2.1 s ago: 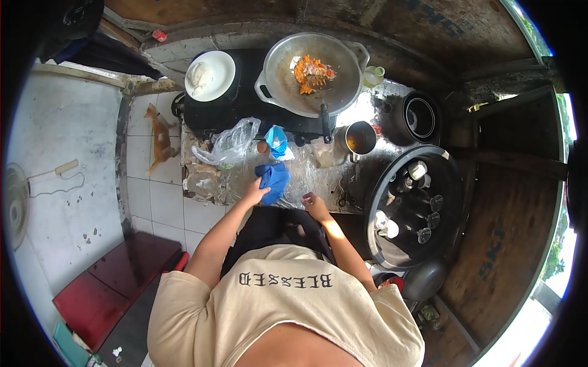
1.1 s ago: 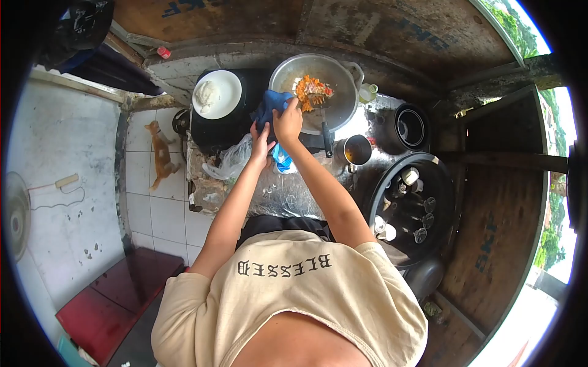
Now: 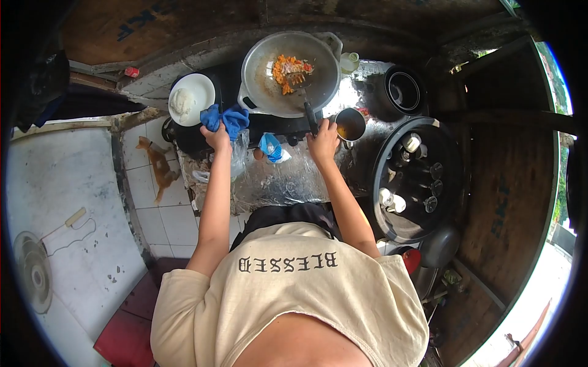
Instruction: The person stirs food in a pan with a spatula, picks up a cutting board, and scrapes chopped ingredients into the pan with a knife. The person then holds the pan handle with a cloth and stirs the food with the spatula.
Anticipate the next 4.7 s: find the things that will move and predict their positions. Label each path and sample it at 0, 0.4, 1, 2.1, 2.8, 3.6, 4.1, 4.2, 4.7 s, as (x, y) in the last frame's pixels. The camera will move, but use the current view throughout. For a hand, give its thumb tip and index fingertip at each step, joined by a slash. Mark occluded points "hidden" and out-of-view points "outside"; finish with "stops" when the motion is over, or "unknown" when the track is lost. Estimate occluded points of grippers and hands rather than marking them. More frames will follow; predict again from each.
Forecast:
blue cloth: (227, 120) (229, 118) (252, 111) (249, 106) stops
black slotted spatula: (305, 99) (305, 97) (318, 104) (296, 94) (302, 90) (315, 69) (296, 60) (293, 80) (316, 86)
left hand: (221, 120)/(209, 122) (226, 118)/(216, 114) (251, 103)/(247, 103) (247, 108)/(235, 109) (245, 106)/(235, 108) stops
right hand: (310, 136)/(321, 123) (312, 133)/(320, 118) (329, 124)/(328, 109) (315, 98)/(318, 104) (322, 94)/(322, 94) (340, 68)/(335, 66) (316, 68)/(313, 61) (310, 84)/(309, 78) (325, 92)/(330, 89)

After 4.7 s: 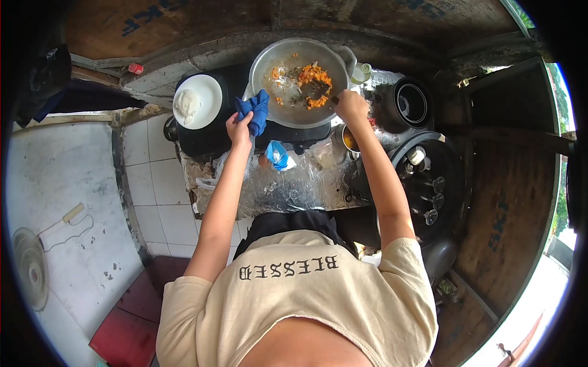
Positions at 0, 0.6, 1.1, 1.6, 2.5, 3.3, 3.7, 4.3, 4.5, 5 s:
black slotted spatula: (327, 95) (347, 101) (313, 102) (307, 92) (309, 88) (321, 93) (345, 104) (315, 88) (331, 108) (301, 100)
right hand: (338, 105)/(342, 102) (354, 104)/(358, 102) (324, 106)/(328, 103) (329, 104)/(328, 98) (321, 99)/(324, 95) (329, 99)/(334, 96) (351, 108)/(355, 105) (333, 100)/(330, 92) (340, 115)/(342, 108) (321, 106)/(323, 101)

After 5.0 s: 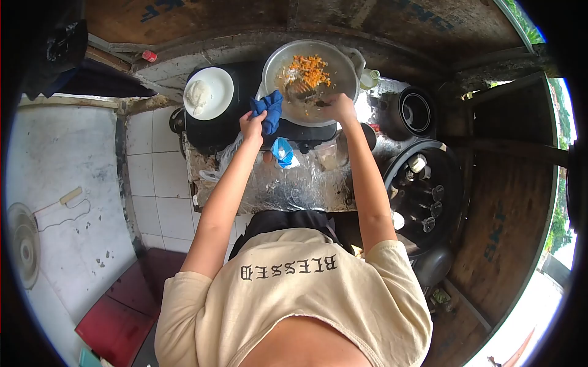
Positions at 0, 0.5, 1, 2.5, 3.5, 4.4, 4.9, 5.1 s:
black slotted spatula: (311, 99) (333, 98) (314, 101) (326, 91) (352, 76) (319, 91) (344, 99) (320, 112)
right hand: (330, 106)/(332, 102) (341, 98)/(342, 96) (330, 110)/(332, 105) (340, 105)/(341, 101) (370, 80)/(370, 79) (336, 102)/(339, 100) (353, 109)/(355, 106) (337, 117)/(340, 114)

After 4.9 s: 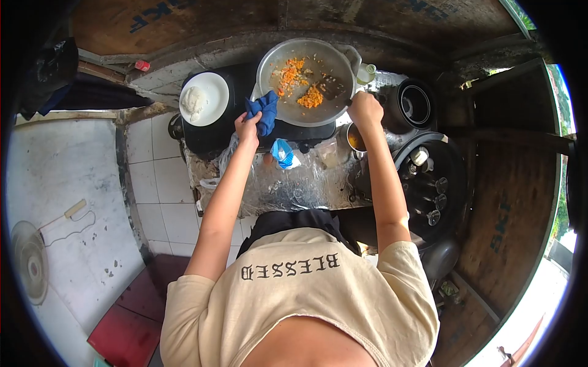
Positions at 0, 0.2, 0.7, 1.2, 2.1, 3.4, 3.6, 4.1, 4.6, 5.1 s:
black slotted spatula: (341, 96) (317, 111) (288, 93) (335, 98) (337, 85) (291, 73) (293, 72) (316, 109) (350, 98) (322, 72)
right hand: (351, 107)/(352, 103) (335, 115)/(338, 112) (296, 105)/(297, 104) (342, 113)/(346, 100) (353, 98)/(353, 95) (308, 48)/(309, 50) (309, 58)/(310, 59) (331, 110)/(331, 111) (370, 101)/(370, 97) (335, 88)/(334, 74)

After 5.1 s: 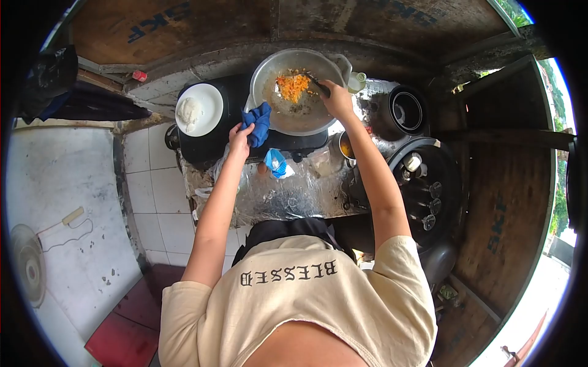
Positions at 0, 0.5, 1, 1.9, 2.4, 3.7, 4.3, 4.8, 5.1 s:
black slotted spatula: (312, 82) (334, 94) (312, 117) (337, 108) (314, 102) (326, 103) (305, 106) (335, 110) (307, 98)
right hand: (325, 97)/(324, 83) (348, 96)/(348, 99) (327, 126)/(329, 119) (349, 118)/(349, 120) (327, 117)/(328, 111) (341, 110)/(341, 109) (323, 112)/(325, 105) (346, 115)/(350, 111) (323, 112)/(327, 106)

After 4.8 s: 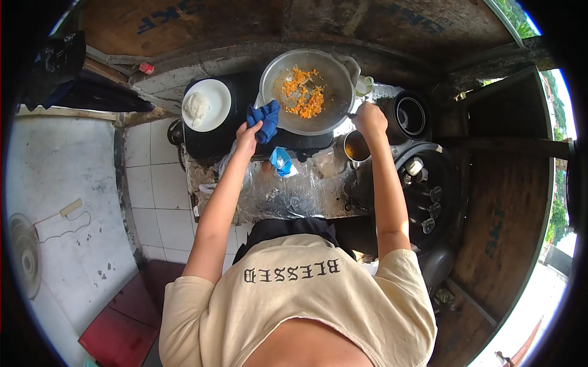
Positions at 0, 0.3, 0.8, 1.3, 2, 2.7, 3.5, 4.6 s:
black slotted spatula: (344, 112) (317, 99) (311, 95) (341, 125) (322, 97) (310, 101) (317, 112) (320, 123)
right hand: (354, 117)/(358, 114) (332, 113)/(335, 107) (318, 108)/(324, 104) (355, 123)/(356, 114) (338, 111)/(340, 103) (328, 115)/(329, 107) (332, 117)/(335, 114) (331, 129)/(334, 123)

